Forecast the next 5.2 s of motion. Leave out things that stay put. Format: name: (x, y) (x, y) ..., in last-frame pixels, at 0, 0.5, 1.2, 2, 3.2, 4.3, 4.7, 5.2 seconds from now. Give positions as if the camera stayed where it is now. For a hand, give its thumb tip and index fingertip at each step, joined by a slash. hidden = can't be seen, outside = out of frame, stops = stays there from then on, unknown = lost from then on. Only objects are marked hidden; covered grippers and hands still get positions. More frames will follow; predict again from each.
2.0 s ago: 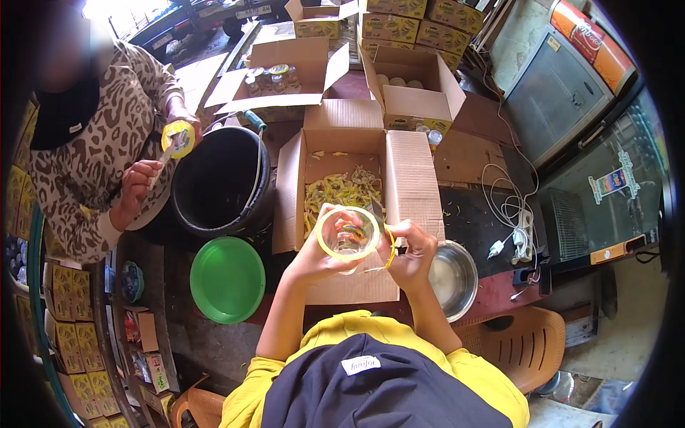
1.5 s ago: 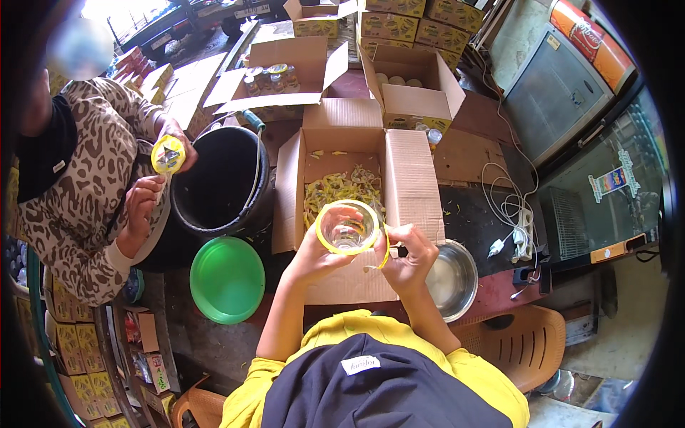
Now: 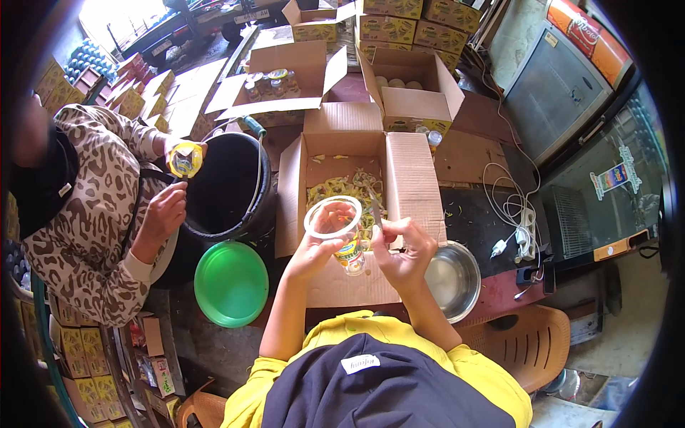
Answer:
clear plastic drink cup: (339, 229) (341, 227) (343, 236) (340, 235) (346, 238) (304, 231) (322, 227) (273, 199)
flat metal blade: (376, 210) (371, 216) (374, 218) (378, 226) (376, 218) (368, 206) (378, 218) (388, 236)
left hand: (342, 242)/(346, 210) (354, 251)/(342, 207) (353, 257)/(347, 213) (351, 257)/(345, 212) (353, 259)/(351, 218) (312, 234)/(301, 208) (316, 233)/(307, 203) (248, 203)/(261, 189)
right hand: (378, 230)/(383, 225) (373, 234)/(376, 229) (376, 238)/(380, 234) (379, 244)/(385, 242) (378, 236)/(380, 229) (372, 218)/(374, 217) (379, 227)/(379, 219) (387, 245)/(390, 235)

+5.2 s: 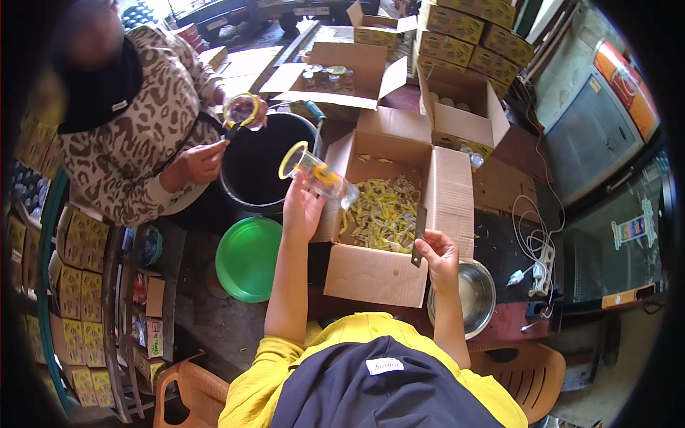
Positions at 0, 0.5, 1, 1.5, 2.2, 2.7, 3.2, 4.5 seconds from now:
clear plastic drink cup: (318, 175) (280, 167) (259, 184) (250, 183) (248, 180) (305, 141) (474, 154) (484, 182)
flat metal blade: (420, 233) (424, 245) (427, 255) (445, 273) (498, 297) (517, 299) (516, 310) (508, 316)
left hand: (294, 173)/(309, 164) (263, 173)/(277, 160) (246, 185)/(258, 176) (234, 186)/(253, 178) (244, 188)/(257, 179) (322, 164)/(320, 157) (471, 152)/(471, 137) (527, 207)/(518, 201)
right hand: (418, 241)/(421, 234) (423, 254)/(427, 245) (427, 264)/(431, 256) (442, 285)/(447, 277) (493, 305)/(499, 299) (511, 310)/(517, 305) (510, 317)/(516, 314) (501, 323)/(507, 320)

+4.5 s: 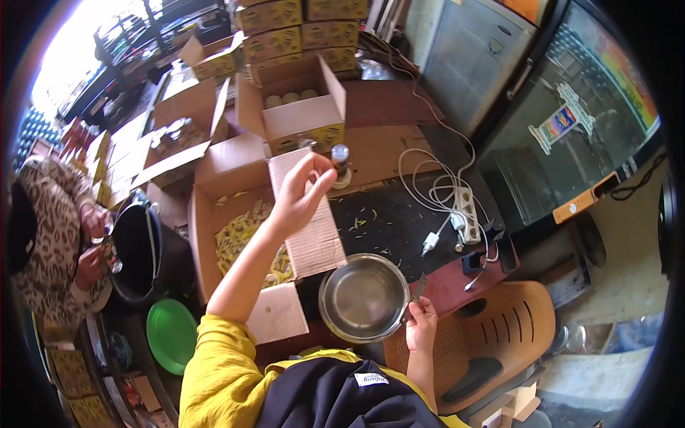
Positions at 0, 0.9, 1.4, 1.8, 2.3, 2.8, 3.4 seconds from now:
flat metal blade: (417, 293) (293, 274) (297, 241) (304, 236) (313, 225) (322, 227) (329, 237)
plastic drink cup with yellow lemon lid: hidden hidden hidden hidden (181, 141) (182, 143) (165, 129)
right hand: (412, 305)/(418, 299) (299, 290)/(302, 276) (300, 253)/(302, 242) (302, 246)/(306, 236) (311, 233)/(311, 224) (320, 235)/(320, 225) (324, 248)/(329, 236)

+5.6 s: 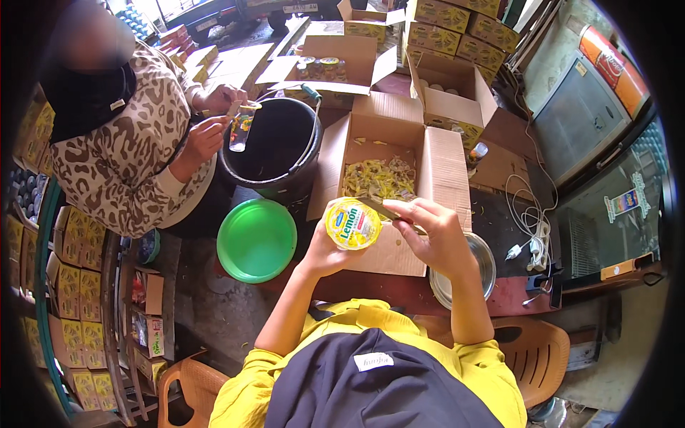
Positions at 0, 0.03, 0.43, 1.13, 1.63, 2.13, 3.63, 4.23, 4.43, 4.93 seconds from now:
flat metal blade: (382, 210) (380, 209) (369, 203) (364, 193) (398, 171) (342, 183) (344, 187) (361, 194) (392, 205) (413, 222)
plastic drink cup with yellow lemon lid: (352, 224) (352, 223) (357, 207) (356, 199) (339, 188) (337, 192) (339, 191) (327, 185) (312, 178) (257, 172)
left hand: (370, 244)/(357, 207) (370, 244)/(358, 206) (374, 229)/(367, 194) (372, 221)/(369, 191) (353, 210)/(331, 174) (357, 201)/(322, 181) (360, 202)/(325, 179) (346, 195)/(312, 175) (331, 185)/(296, 169) (273, 172)/(244, 167)
right hand: (402, 222)/(390, 199) (402, 222)/(388, 201) (394, 215)/(372, 202) (391, 206)/(368, 192) (427, 187)/(404, 173) (363, 197)/(349, 181) (366, 200)/(351, 185) (383, 207)/(368, 195) (404, 214)/(392, 199) (423, 231)/(416, 216)

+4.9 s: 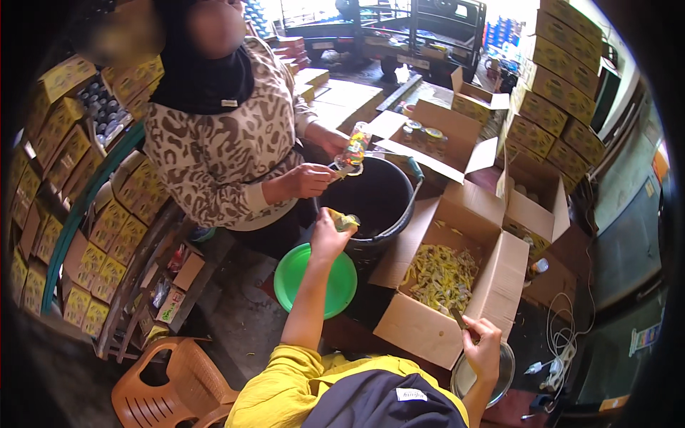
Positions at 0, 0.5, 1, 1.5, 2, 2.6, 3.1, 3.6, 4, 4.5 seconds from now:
flat metal blade: (461, 321) (456, 327) (455, 331) (455, 346) (456, 354) (489, 367) (493, 386) (502, 370) stops
plastic drink cup with yellow lemon lid: (341, 223) (341, 222) (337, 219) (327, 229) (327, 237) (335, 243) (334, 252) (331, 252) stops
left hand: (355, 229)/(330, 213) (351, 225)/(338, 209) (351, 224)/(346, 216) (343, 247)/(340, 229) (342, 256)/(337, 239) (351, 258)/(345, 242) (345, 264)/(340, 249) (342, 262)/(335, 247) (345, 266)/(332, 246) (341, 259)/(328, 237)
right hand: (467, 331)/(466, 317) (460, 336)/(459, 322) (460, 343)/(460, 326) (459, 355)/(463, 339) (459, 366)/(464, 350) (482, 380)/(496, 369) (487, 394)/(499, 385) (496, 379)/(505, 370) stops

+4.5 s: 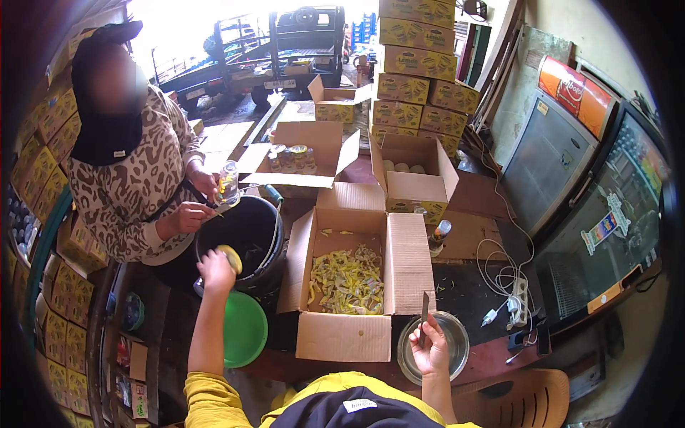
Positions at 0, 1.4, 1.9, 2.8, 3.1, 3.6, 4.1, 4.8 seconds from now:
flat metal blade: (425, 314) (369, 262) (336, 272) (349, 263) (349, 260) (345, 257) (338, 245) (333, 229)
plastic drink cup with yellow lemon lid: (219, 266) (318, 278) (319, 280) (329, 274) (328, 272) (325, 268) (324, 255) (321, 240)
left hand: (232, 271)/(216, 254) (335, 296)/(305, 262) (330, 296)/(304, 262) (336, 294)/(315, 257) (335, 292)/(317, 256) (332, 287)/(314, 252) (330, 273)/(313, 241) (324, 260)/(308, 225)
right hand: (425, 325)/(428, 313) (379, 269)/(380, 263) (364, 279)/(359, 274) (362, 274)/(352, 257) (356, 272)/(350, 253) (358, 266)/(348, 247) (358, 259)/(350, 236) (351, 242)/(338, 215)

